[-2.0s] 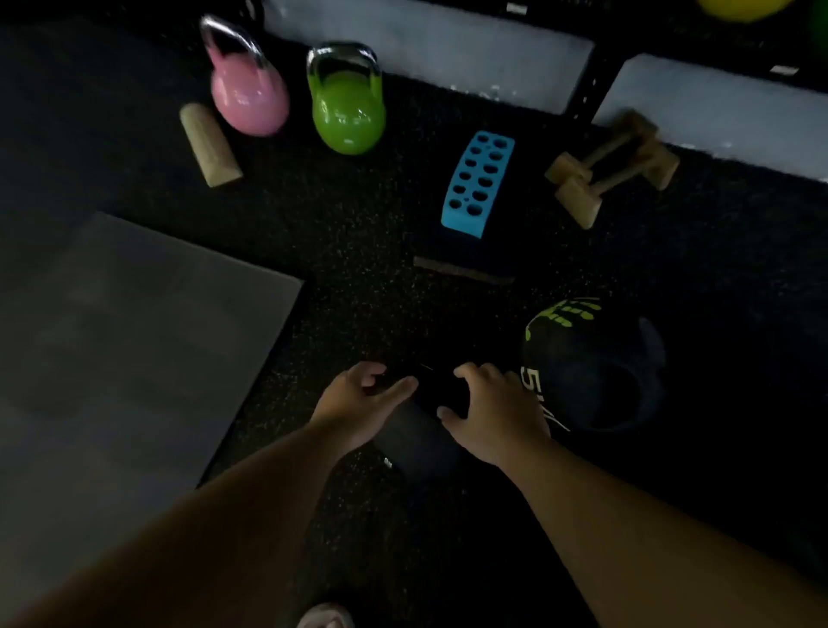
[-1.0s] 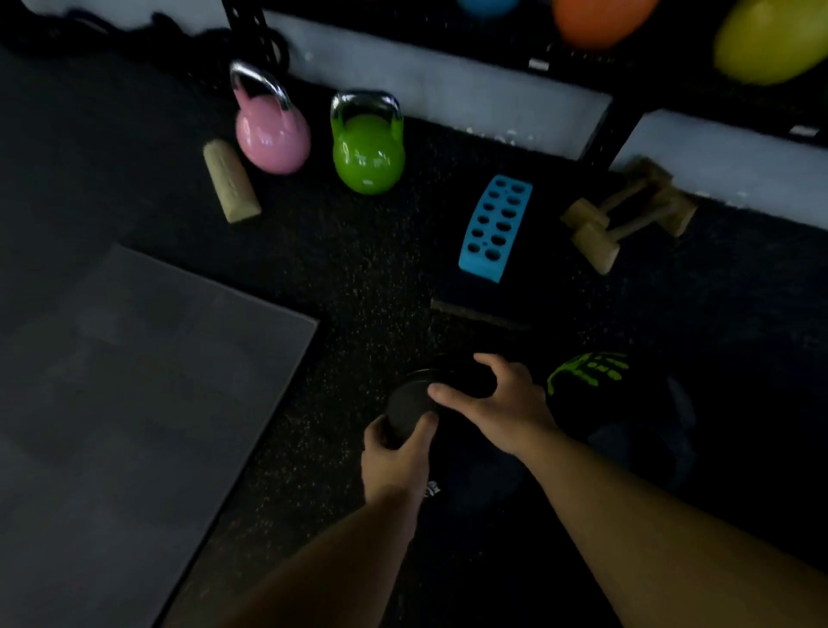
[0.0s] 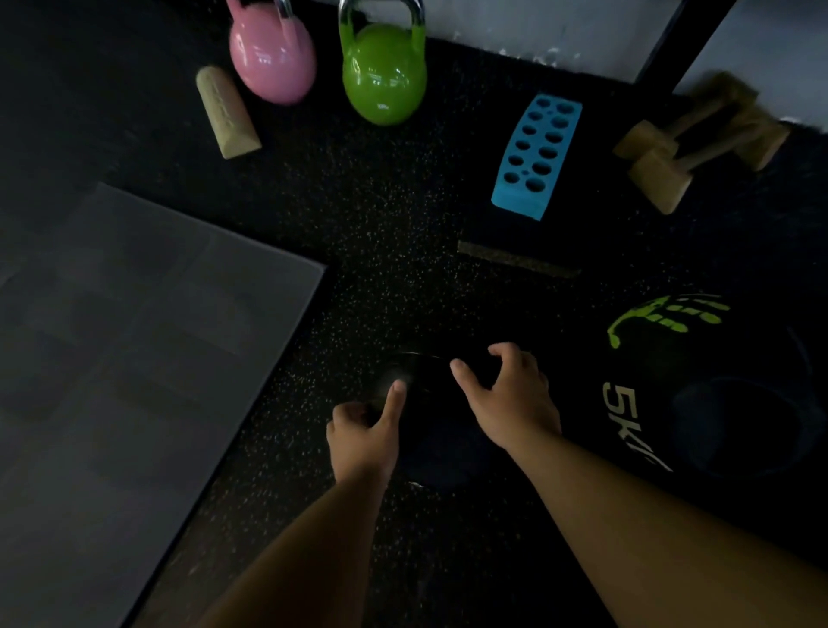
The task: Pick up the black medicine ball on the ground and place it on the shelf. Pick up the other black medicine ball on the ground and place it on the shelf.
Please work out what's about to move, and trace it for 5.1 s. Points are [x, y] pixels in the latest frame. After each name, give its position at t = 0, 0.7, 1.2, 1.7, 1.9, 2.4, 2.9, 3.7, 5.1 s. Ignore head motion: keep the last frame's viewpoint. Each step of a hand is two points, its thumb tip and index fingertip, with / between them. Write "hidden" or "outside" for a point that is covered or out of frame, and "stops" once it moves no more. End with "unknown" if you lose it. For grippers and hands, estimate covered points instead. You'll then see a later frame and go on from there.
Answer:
small black medicine ball: [437, 420] [437, 415] [476, 385] hidden hidden hidden hidden hidden hidden
left hand: [399, 373]/[378, 405] [391, 364]/[396, 385] [402, 309]/[393, 345] unknown
right hand: [455, 358]/[488, 346] [444, 345]/[472, 333] [479, 279]/[508, 276] unknown

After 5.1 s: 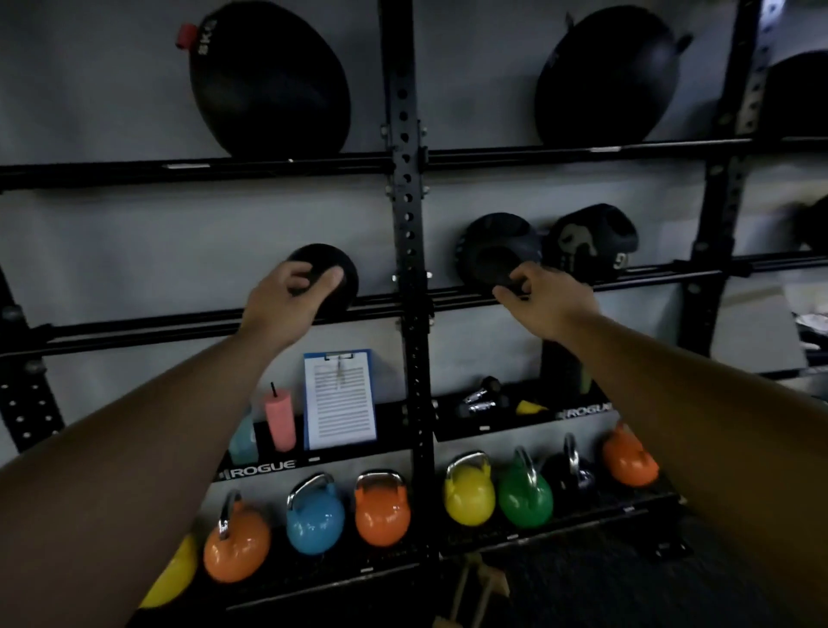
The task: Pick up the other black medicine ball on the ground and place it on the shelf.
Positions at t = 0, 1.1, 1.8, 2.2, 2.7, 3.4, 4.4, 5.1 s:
black 5KG medicine ball with green handprint: outside outside outside outside outside outside [476, 305] [344, 240]
left hand: [339, 268]/[319, 269] outside outside outside outside outside [398, 259]/[408, 290] [267, 202]/[289, 235]
right hand: [500, 289]/[517, 281] outside outside outside outside outside [460, 288]/[467, 267] [335, 223]/[340, 202]

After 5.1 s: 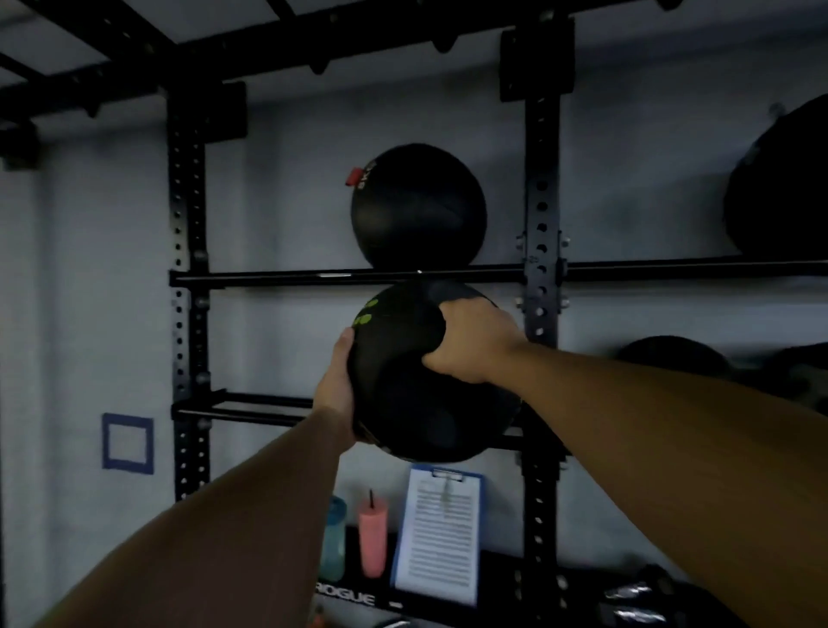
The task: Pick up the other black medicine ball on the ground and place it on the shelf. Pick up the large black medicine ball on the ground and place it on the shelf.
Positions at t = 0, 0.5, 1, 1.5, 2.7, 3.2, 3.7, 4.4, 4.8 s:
black 5KG medicine ball with green handprint: [435, 370] [342, 355] [335, 369] stops
left hand: [356, 325]/[383, 356] [290, 324]/[299, 344] [292, 342]/[305, 364] [309, 343]/[313, 358] [412, 534]/[437, 531] unknown
right hand: [421, 354]/[435, 328] [336, 346]/[349, 330] [325, 358]/[339, 349] [341, 354]/[359, 334] outside unknown

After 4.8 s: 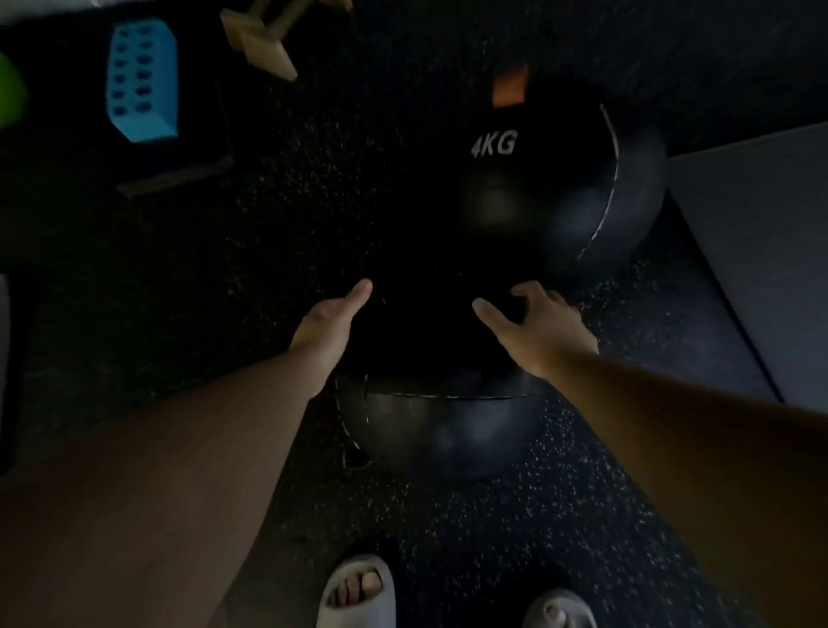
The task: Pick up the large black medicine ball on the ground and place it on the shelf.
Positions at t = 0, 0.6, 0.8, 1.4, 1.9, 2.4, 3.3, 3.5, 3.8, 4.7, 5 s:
large black medicine ball: [440, 378] [441, 388] [411, 339] hidden hidden hidden hidden hidden hidden hidden hidden
left hand: [369, 276]/[364, 297] [363, 289]/[355, 318] [312, 214]/[314, 261] unknown
right hand: [476, 297]/[513, 286] [472, 276]/[501, 283] [452, 194]/[489, 214] unknown

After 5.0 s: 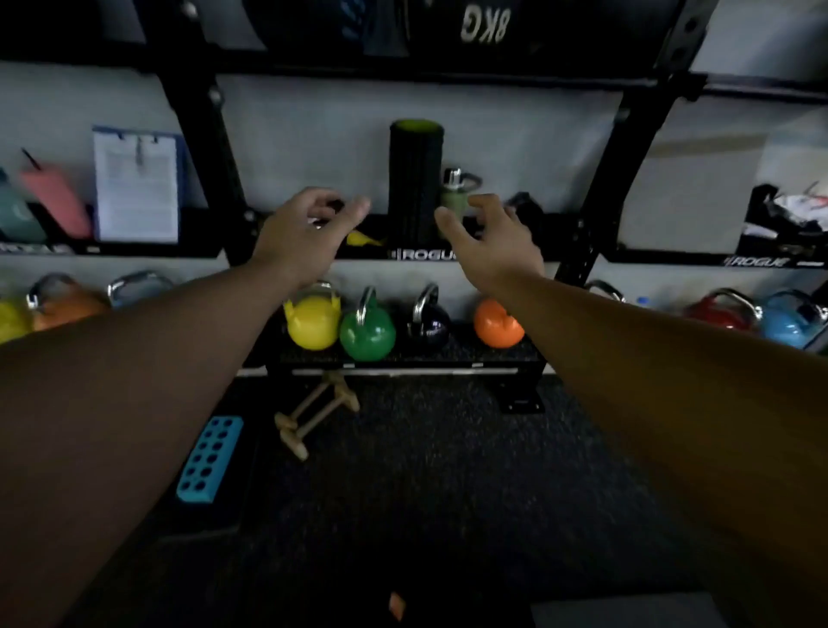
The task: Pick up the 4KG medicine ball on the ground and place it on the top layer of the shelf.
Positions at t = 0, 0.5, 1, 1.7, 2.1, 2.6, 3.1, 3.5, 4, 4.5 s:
black 4KG medicine ball with orange tab: [411, 603] [411, 603] [411, 603] [411, 603] outside outside outside outside [376, 562] [292, 272]
left hand: [367, 195]/[346, 203] [342, 485]/[322, 485] [388, 617]/[363, 611] [377, 626]/outside [373, 618]/[362, 625] [356, 626]/outside outside outside [291, 533]/[311, 548] [3, 85]/[112, 156]
right hand: [440, 205]/[466, 203] [412, 483]/[428, 461] [424, 601]/[436, 582] [427, 609]/[440, 586] [423, 608]/[439, 576] [419, 610]/[435, 573] [418, 618]/[433, 576] [425, 618]/[435, 577] [403, 524]/[415, 473] [367, 125]/[428, 95]

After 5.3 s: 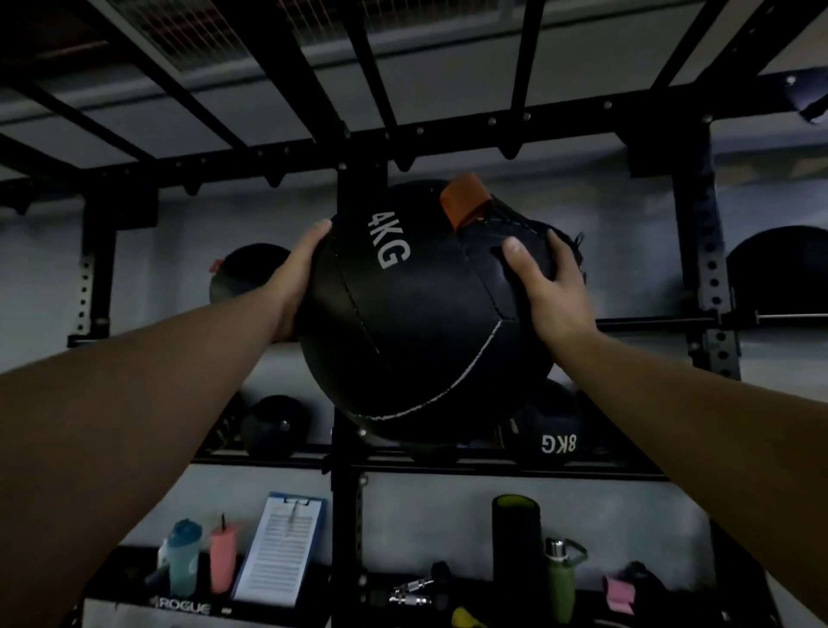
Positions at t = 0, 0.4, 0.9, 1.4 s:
black 4KG medicine ball with orange tab: [430, 311] [428, 278] [398, 277] [387, 288]
left hand: [333, 222]/[362, 254] [358, 218]/[386, 235] [366, 230]/[380, 240] [392, 271]/[379, 241]
right hand: [508, 240]/[543, 226] [477, 239]/[503, 226] [436, 243]/[463, 236] [430, 236]/[446, 231]

